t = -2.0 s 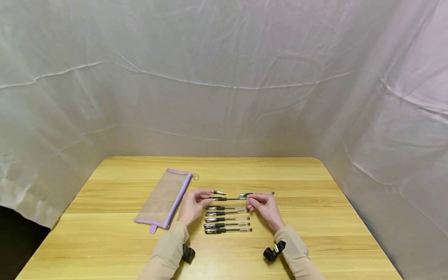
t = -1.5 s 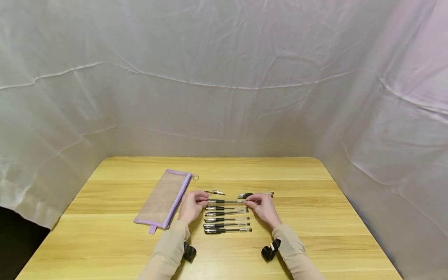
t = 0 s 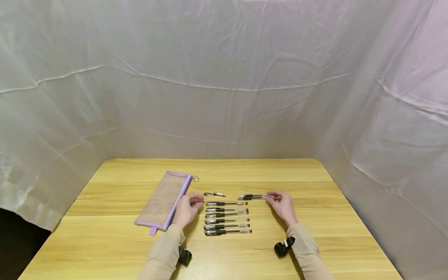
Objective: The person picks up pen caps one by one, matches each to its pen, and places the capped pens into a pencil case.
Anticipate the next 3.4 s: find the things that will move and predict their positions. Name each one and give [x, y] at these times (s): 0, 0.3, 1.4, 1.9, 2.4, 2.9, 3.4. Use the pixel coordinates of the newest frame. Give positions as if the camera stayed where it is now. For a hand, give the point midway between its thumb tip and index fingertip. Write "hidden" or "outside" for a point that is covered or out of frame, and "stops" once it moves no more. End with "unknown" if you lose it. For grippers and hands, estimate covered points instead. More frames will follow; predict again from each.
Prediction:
left hand: [204, 201] [205, 202] [205, 203] [205, 203] [205, 200] [207, 194] [210, 194]

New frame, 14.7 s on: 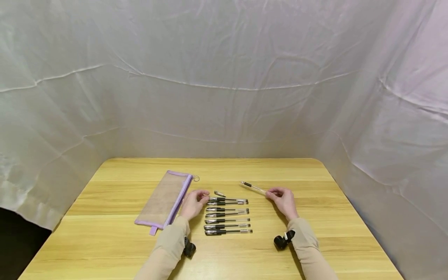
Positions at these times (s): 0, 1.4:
left hand: [210, 195] [222, 191]

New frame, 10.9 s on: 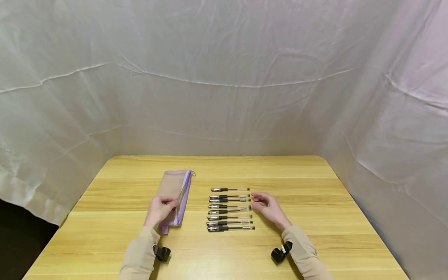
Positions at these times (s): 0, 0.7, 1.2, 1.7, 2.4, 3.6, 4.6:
clear pen with black grip: [231, 229] [231, 229] [231, 228] [231, 228] [232, 229] [232, 208] [244, 194]
right hand: [253, 199] [250, 220] [247, 228] [247, 229] [247, 228] [246, 214] [242, 210]

